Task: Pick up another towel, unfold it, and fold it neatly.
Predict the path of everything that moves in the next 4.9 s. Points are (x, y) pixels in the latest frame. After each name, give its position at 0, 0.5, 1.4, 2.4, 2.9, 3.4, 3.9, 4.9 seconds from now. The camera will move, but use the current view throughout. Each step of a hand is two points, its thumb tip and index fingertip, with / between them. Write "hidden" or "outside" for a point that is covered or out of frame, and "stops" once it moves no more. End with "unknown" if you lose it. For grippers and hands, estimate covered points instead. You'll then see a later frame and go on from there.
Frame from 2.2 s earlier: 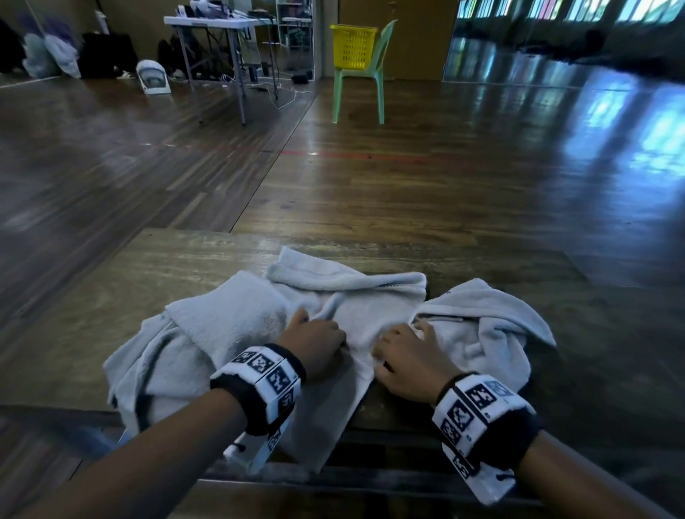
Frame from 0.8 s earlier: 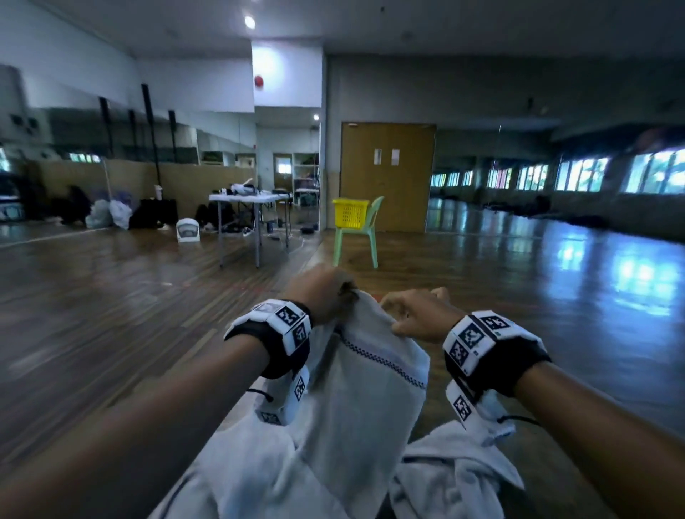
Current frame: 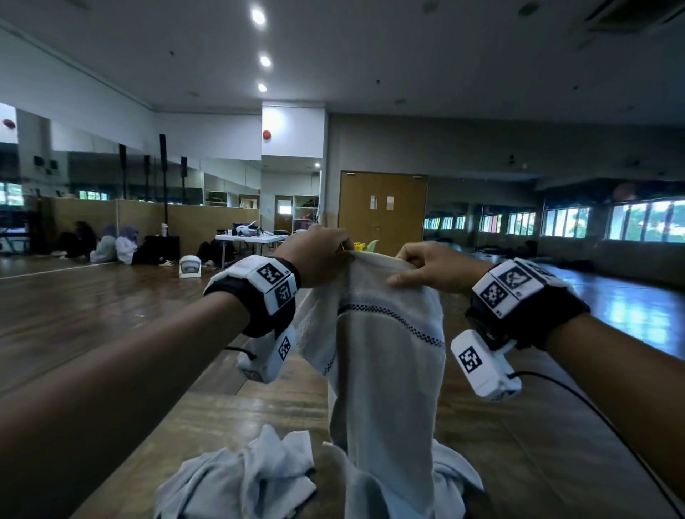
white towel with checkered stripe: (385, 385) (405, 408) (365, 352) (367, 260) (362, 365) outside outside outside
left hand: (350, 254)/(352, 254) (303, 260)/(300, 266) (226, 100)/(229, 113) (257, 133)/(258, 139) (264, 233)/(264, 234) (264, 474)/(261, 478) (264, 493)/(264, 492) (285, 478)/(282, 482)
right hand: (386, 282)/(395, 276) (443, 249)/(456, 250) (550, 127)/(558, 114) (482, 145)/(486, 142) (480, 242)/(477, 236) (457, 481)/(455, 479) (435, 501)/(433, 502) (420, 495)/(417, 494)

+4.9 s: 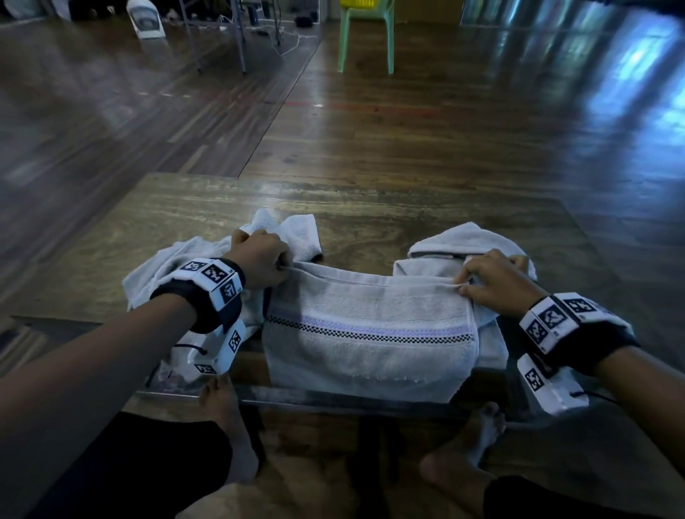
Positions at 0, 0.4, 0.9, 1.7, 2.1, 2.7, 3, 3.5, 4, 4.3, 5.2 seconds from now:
white towel with checkered stripe: (369, 334) (377, 342) (414, 365) (450, 371) (413, 387) (420, 260) (388, 339) (385, 302) (385, 303) (386, 300) (403, 370)
left hand: (285, 268)/(281, 272) (264, 270)/(264, 266) (214, 236)/(202, 229) (170, 257)/(208, 221) (247, 227)/(246, 210) (217, 247)/(221, 246) (260, 356)/(262, 344) (288, 253)/(293, 249) (308, 253)/(302, 257) (294, 253)/(298, 248) (242, 316)/(246, 302)
right hand: (457, 286)/(453, 285) (501, 298)/(499, 300) (676, 280)/outside outside (666, 255)/(657, 252) (642, 263)/(637, 262) (528, 372)/(525, 373) (486, 266)/(480, 264) (466, 268)/(462, 268) (480, 267)/(472, 260) (588, 371)/(591, 349)

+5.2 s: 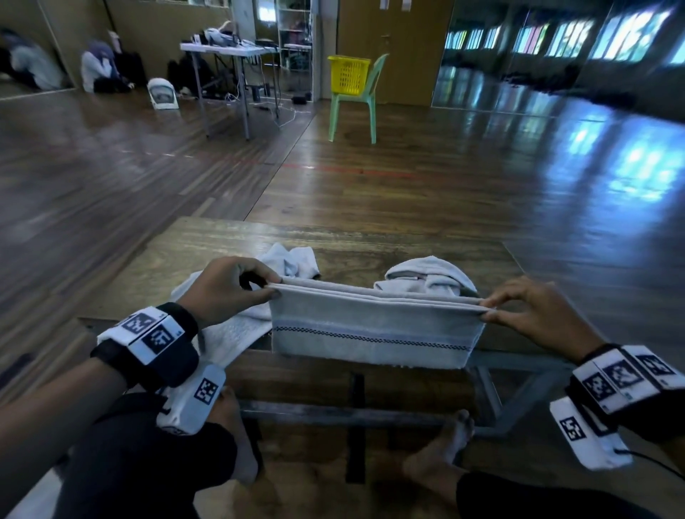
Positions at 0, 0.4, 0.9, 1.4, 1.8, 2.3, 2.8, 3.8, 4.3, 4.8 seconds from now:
white towel with checkered stripe: (375, 325) (376, 330) (380, 269) (375, 300) (374, 302) (374, 303) (375, 304) (372, 300) (336, 275) (368, 284)
left hand: (277, 294)/(280, 284) (279, 299)/(279, 281) (290, 240)/(289, 235) (294, 327)/(296, 322) (305, 329)/(298, 329) (364, 298)/(359, 279) (341, 306)/(329, 287) (306, 319)/(295, 324) (293, 272)/(282, 272) (345, 295)/(342, 284)
right hand: (482, 324)/(481, 310) (489, 326)/(484, 306) (477, 251)/(472, 247) (458, 347)/(453, 334) (459, 335)/(450, 332) (381, 301)/(385, 282) (406, 305)/(421, 285) (317, 280)/(314, 276) (312, 235)/(314, 234) (364, 256)/(362, 254)

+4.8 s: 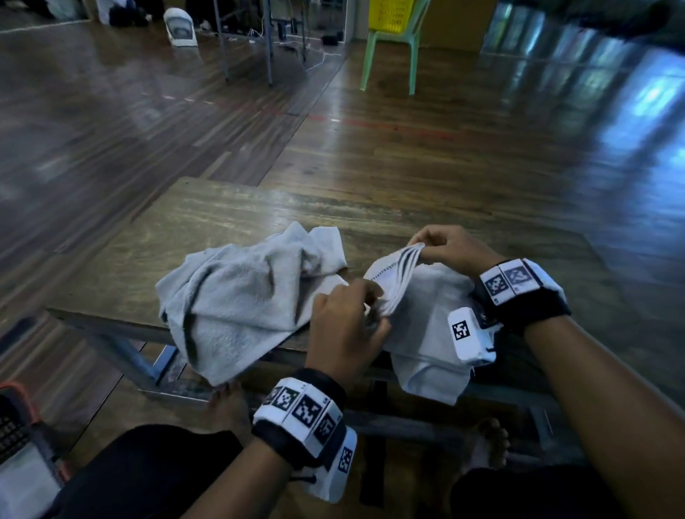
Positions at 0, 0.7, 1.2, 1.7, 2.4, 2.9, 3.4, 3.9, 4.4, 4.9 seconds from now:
white towel with checkered stripe: (417, 300) (426, 307) (424, 307) (442, 315) (446, 288) (433, 277) (396, 351) (388, 349) (388, 351) (390, 343)
left hand: (386, 318)/(382, 300) (467, 358)/(463, 348) (466, 367)/(461, 358) (449, 297)/(448, 290) (506, 227)/(457, 212) (411, 230)/(389, 221) (369, 311)/(353, 311) (358, 301)/(348, 295) (358, 303)/(358, 298) (358, 289)/(356, 287)
right hand: (411, 254)/(409, 251) (470, 275)/(465, 274) (464, 283)/(464, 276) (464, 284)/(471, 279) (513, 290)/(504, 258) (515, 283)/(515, 257) (443, 317)/(447, 311) (425, 299)/(432, 298) (420, 309)/(422, 307) (427, 300)/(428, 295)

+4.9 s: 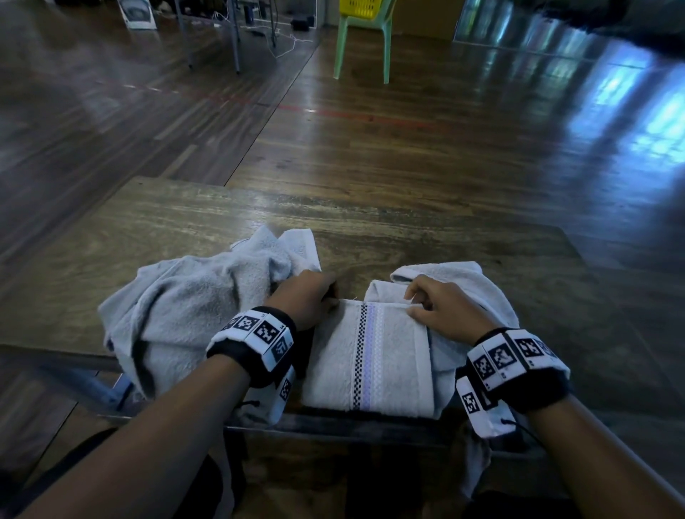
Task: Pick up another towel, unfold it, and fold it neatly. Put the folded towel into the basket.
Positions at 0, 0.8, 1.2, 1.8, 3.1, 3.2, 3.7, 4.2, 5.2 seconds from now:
white towel with checkered stripe: (370, 356) (378, 356) (378, 356) (371, 357) (421, 403) (442, 403) (457, 314) outside outside
left hand: (334, 298)/(332, 297) (364, 336)/(358, 298) (358, 328)/(339, 297) (330, 340)/(313, 346) (340, 371)/(352, 377) (342, 364)/(353, 374) (234, 235)/(257, 241) unknown
right hand: (408, 308)/(409, 303) (397, 336)/(415, 304) (404, 332)/(417, 299) (412, 339)/(421, 354) (527, 388)/(494, 367) (586, 384)/(541, 366) outside/(622, 226) outside outside

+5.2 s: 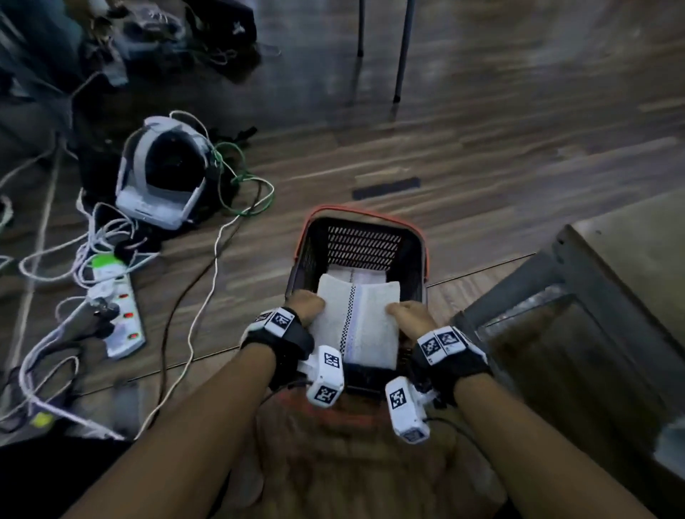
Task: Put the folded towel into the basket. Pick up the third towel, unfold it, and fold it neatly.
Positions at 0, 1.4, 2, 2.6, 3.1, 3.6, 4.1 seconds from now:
white towel with checkered stripe: (356, 321) (355, 287) (355, 292) (364, 298) stops
left hand: (324, 304)/(328, 317) (336, 276)/(330, 257) (346, 286)/(341, 265) (371, 257)/(354, 251) unknown
right hand: (388, 307)/(383, 315) (372, 277)/(387, 262) (362, 289)/(374, 272) (403, 269)/(417, 276) unknown

